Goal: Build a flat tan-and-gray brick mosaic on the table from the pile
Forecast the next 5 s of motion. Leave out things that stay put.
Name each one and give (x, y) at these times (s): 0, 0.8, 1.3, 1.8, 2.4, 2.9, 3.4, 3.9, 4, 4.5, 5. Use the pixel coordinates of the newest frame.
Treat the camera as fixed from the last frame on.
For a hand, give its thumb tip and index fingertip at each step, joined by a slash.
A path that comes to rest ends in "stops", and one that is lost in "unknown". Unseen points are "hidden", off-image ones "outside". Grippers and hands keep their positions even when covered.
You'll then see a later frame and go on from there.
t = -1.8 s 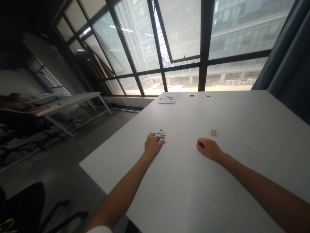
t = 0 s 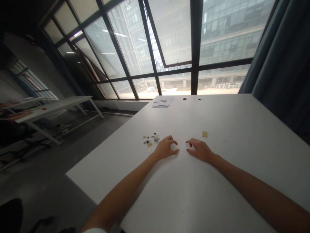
small cream-white brick tile: (178, 147) (188, 142) stops
left hand: (178, 150)/(178, 146) (187, 145)/(188, 140) stops
right hand: (189, 149)/(186, 144) (190, 145)/(189, 142) stops

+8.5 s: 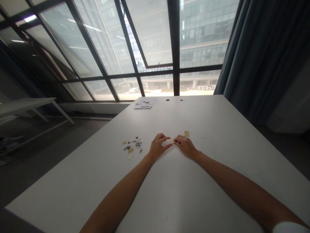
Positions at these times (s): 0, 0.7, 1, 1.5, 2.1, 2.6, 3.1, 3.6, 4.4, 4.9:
small cream-white brick tile: (172, 140) (172, 140) (173, 141) (172, 141) (173, 141) (175, 136) (192, 120) (193, 131) (192, 134) (191, 134)
right hand: (174, 142)/(174, 143) (174, 143)/(171, 139) (174, 144)/(171, 139) (174, 144)/(172, 140) (175, 145)/(173, 141) (177, 140)/(176, 135) (193, 122)/(193, 119) (193, 132)/(194, 130) (193, 136)/(193, 134) (192, 136)/(193, 135)

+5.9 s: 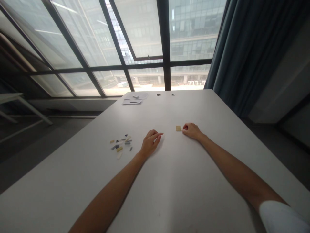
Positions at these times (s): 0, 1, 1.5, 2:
left hand: (160, 137)/(164, 134) (160, 137)/(163, 134) (161, 137)/(164, 136) (162, 140)/(163, 143)
right hand: (183, 131)/(184, 130) (183, 131)/(184, 130) (184, 120)/(186, 125) (170, 135)/(170, 138)

